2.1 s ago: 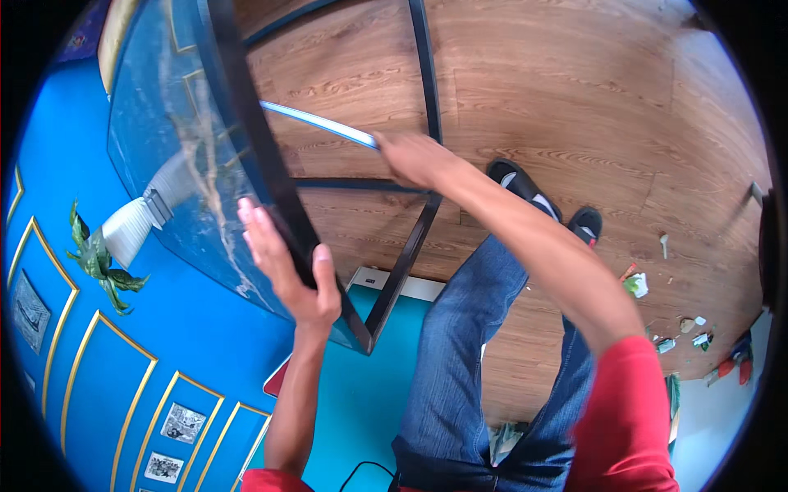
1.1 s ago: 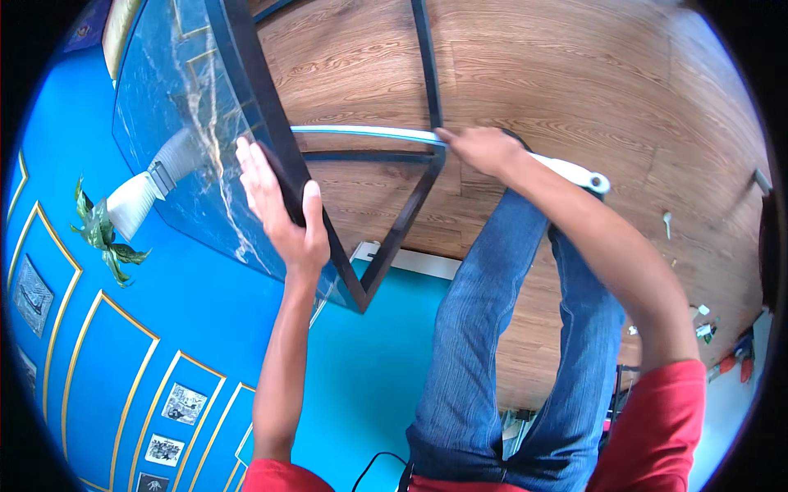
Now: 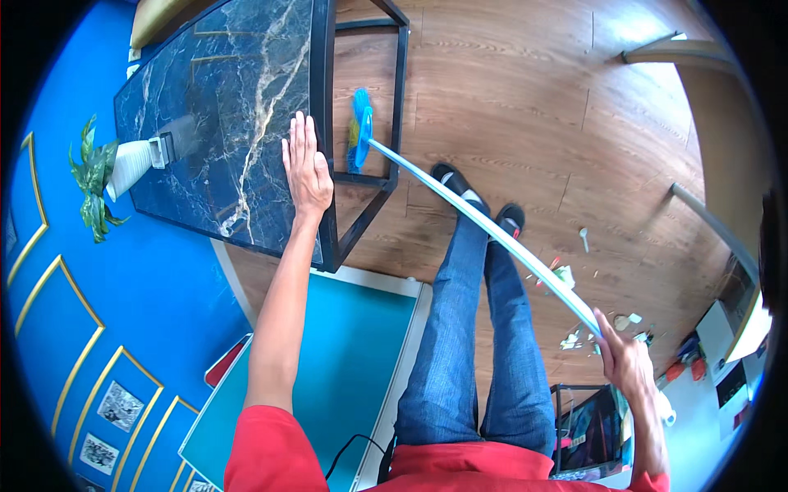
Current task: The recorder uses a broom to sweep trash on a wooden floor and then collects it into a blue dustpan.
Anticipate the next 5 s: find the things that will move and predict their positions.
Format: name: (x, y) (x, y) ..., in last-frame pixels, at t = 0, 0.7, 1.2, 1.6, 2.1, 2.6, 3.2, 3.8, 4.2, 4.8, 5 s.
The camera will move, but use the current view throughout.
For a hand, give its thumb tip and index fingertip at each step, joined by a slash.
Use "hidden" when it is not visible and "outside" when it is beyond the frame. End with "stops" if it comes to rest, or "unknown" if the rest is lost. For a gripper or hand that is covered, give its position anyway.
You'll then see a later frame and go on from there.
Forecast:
blue broom with long handle: (495, 231) (457, 236) (459, 212) (415, 145) (525, 185) (417, 166) (485, 230) (526, 254) (562, 285) (499, 289) (510, 297)
left hand: (318, 150)/(309, 116) (322, 152)/(313, 117) (319, 155)/(308, 122) (368, 262)/(334, 244) (467, 329)/(440, 311) (529, 335)/(521, 317) (540, 381)/(536, 368) (586, 435)/(606, 420) (586, 428)/(591, 406) (499, 375)/(507, 367) (520, 382)/(527, 377)
right hand: (600, 337)/(597, 303) (582, 415)/(588, 376) (590, 359)/(588, 317) (478, 169)/(461, 142) (669, 225)/(647, 184) (466, 171)/(457, 152) (634, 322)/(634, 284) (620, 378)/(630, 367) (590, 331)/(592, 330) (490, 214)/(499, 196) (495, 240)/(503, 220)

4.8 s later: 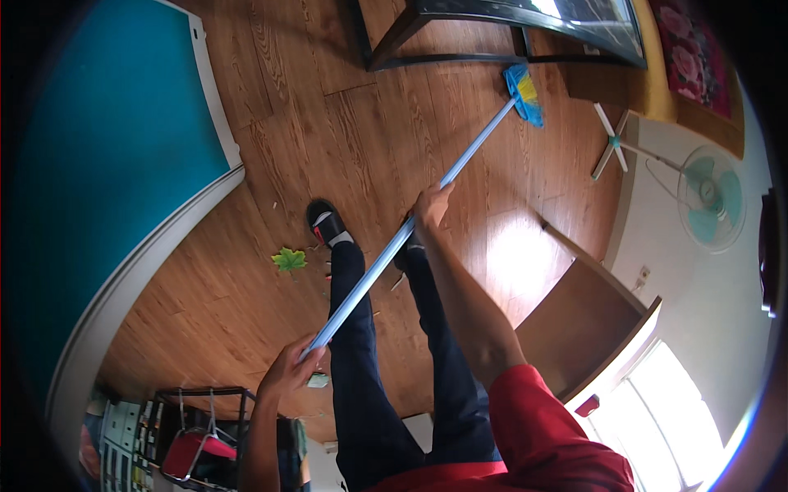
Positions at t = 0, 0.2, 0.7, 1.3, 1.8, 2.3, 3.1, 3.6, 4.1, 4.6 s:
blue broom with long handle: (394, 246) (385, 264) (392, 243) (427, 307) (382, 351) (372, 311) (499, 280) (530, 348) (557, 287) (617, 268)
left hand: (325, 350)/(331, 345) (324, 375)/(329, 371) (349, 423)/(351, 418) (401, 489)/(404, 483) outside outside/(466, 474) outside/(483, 476) (575, 461)/(561, 441) (669, 377)/(655, 362) (711, 265)/(697, 263)
right hand: (438, 183)/(452, 181) (416, 204)/(434, 199) (382, 255)/(402, 242) (420, 326)/(426, 306) (373, 363)/(379, 340) (322, 192)/(329, 182) (480, 379)/(481, 361) (488, 423)/(490, 410) (525, 342)/(523, 335) (600, 315)/(597, 307)

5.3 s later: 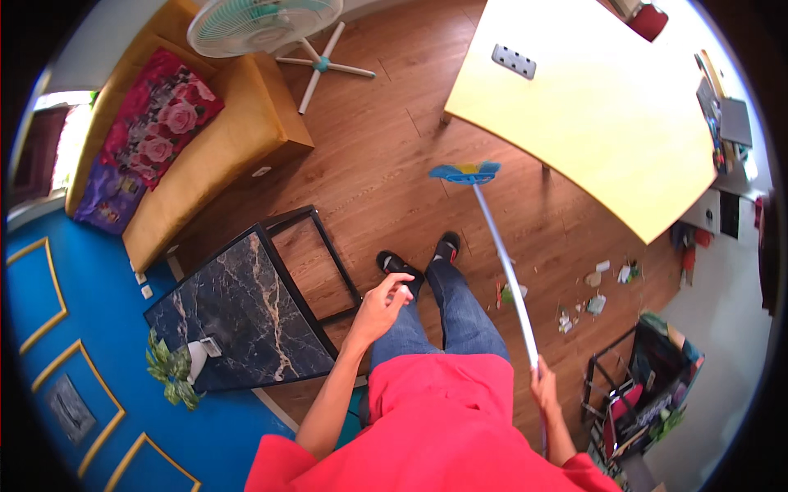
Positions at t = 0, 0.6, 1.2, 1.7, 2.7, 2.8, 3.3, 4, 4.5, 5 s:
blue broom with long handle: (511, 277) (424, 127) (422, 168) (445, 267) (496, 140) (494, 165) (474, 213) (498, 209) (492, 242) (571, 319)
left hand: (404, 288)/(410, 279) (383, 211)/(391, 204) (393, 124)/(405, 118) (503, 157)/(537, 145) (523, 128)/(564, 125) (525, 134)/(566, 136) (533, 144)/(571, 158) (525, 142)/(559, 155) (536, 161)/(568, 170) (545, 161)/(573, 163)
right hand: (532, 364)/(537, 350) (437, 179)/(438, 177) (431, 245)/(437, 240) (417, 360)/(418, 366) (488, 149)/(490, 146) (483, 184)/(485, 181) (438, 296)/(445, 293) (472, 252)/(479, 250) (473, 306)/(478, 300) (563, 394)/(568, 385)

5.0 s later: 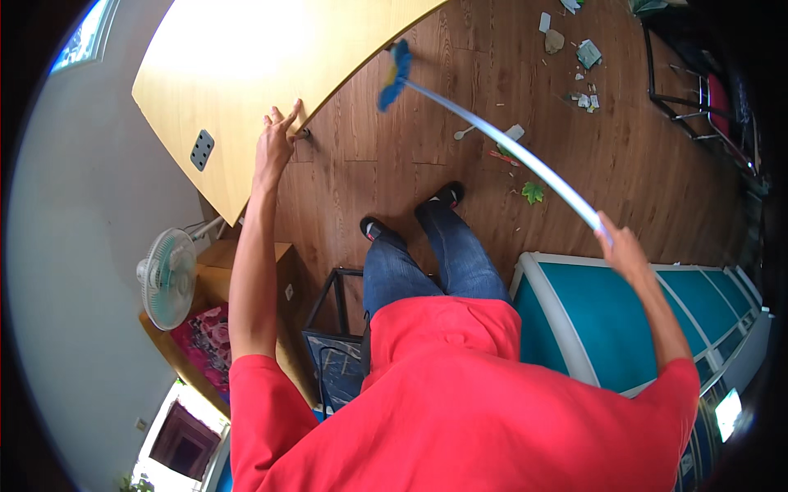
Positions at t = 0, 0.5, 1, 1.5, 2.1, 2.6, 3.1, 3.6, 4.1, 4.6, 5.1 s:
blue broom with long handle: (517, 150) (424, 238) (512, 172) (440, 324) (406, 332) outside (488, 345) (592, 232) (615, 269) (656, 218) (654, 284)
small green leaf: (505, 149) (505, 149) (505, 149) (505, 149) (505, 149) (505, 149) (505, 149) (505, 149) (505, 149) (675, 209) outside
flat white paper wrapper: (513, 133) (513, 133) (513, 133) (513, 133) (513, 133) (513, 133) (513, 133) (513, 133) (513, 133) (676, 214) outside
thin red wrapper: (504, 157) (504, 157) (504, 157) (504, 157) (504, 157) (504, 157) (504, 157) (504, 157) (504, 157) (681, 204) (726, 183)
left hand: (294, 134)/(300, 100) (290, 136)/(298, 97) (297, 131)/(303, 99) (306, 132)/(312, 101) (356, 452)/(360, 441) outside (512, 392)/(495, 385) (675, 281)/(655, 279) (700, 319)/(684, 313) (701, 358)/(689, 344) (711, 328)/(702, 324)
right hand: (595, 232)/(597, 212) (465, 263)/(456, 258) (565, 266)/(565, 227) (406, 397)/(427, 386) (393, 316)/(389, 312) (402, 339)/(439, 349) (482, 314)/(481, 314) (551, 202)/(550, 204) (567, 237)/(565, 244) (600, 150)/(600, 151) (614, 250)/(611, 252)

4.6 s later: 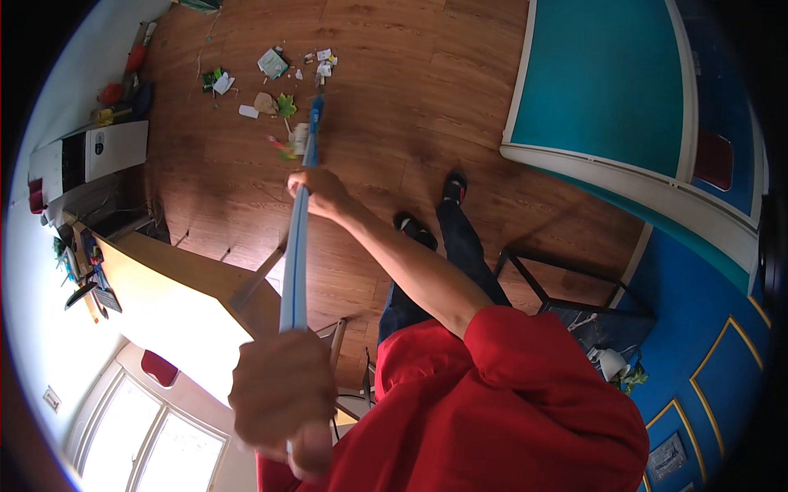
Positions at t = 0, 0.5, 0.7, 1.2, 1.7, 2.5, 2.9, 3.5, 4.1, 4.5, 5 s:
blue broom with long handle: (298, 221) (465, 99) (421, 73) (468, 0) outside outside outside hidden outside outside hidden
small green leaf: (289, 151) (203, 143) stops
flat white paper wrapper: (299, 137) (226, 127) stops
thin red wrapper: (277, 143) (219, 26) (189, 135) stops
left hand: (326, 423)/(316, 413) (454, 40)/(434, 113) (493, 6)/(465, 53) unknown
right hand: (297, 194)/(299, 195) (450, 114)/(455, 118) (407, 100)/(407, 101) (453, 49)/(455, 48) (332, 22)/(336, 22) outside outside outside outside outside outside

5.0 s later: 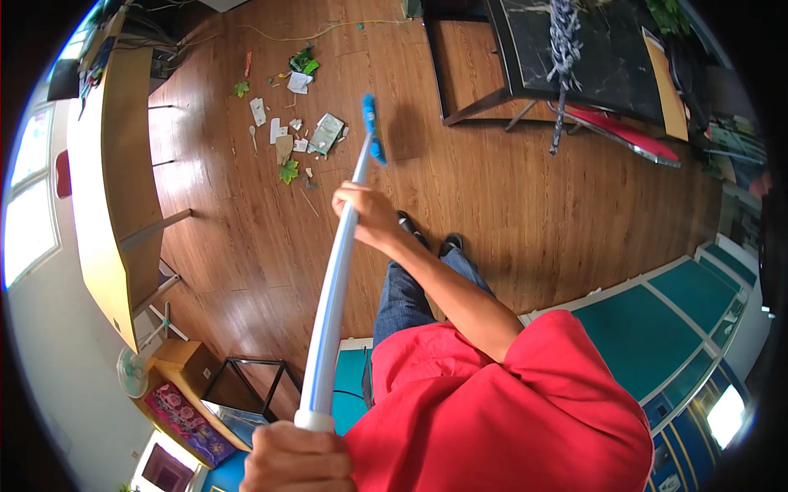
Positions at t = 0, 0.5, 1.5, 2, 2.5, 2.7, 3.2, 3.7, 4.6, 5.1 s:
blue broom with long handle: (342, 248) (331, 138) outside hidden hidden hidden hidden hidden hidden hidden
blue long-handled dustpan: outside outside outside outside outside outside outside outside (201, 46) (203, 78)
left hand: outside (363, 112)/(316, 213) unknown
right hand: (344, 211)/(349, 210) (330, 146)/(335, 147) (253, 56)/(256, 55) outside unknown

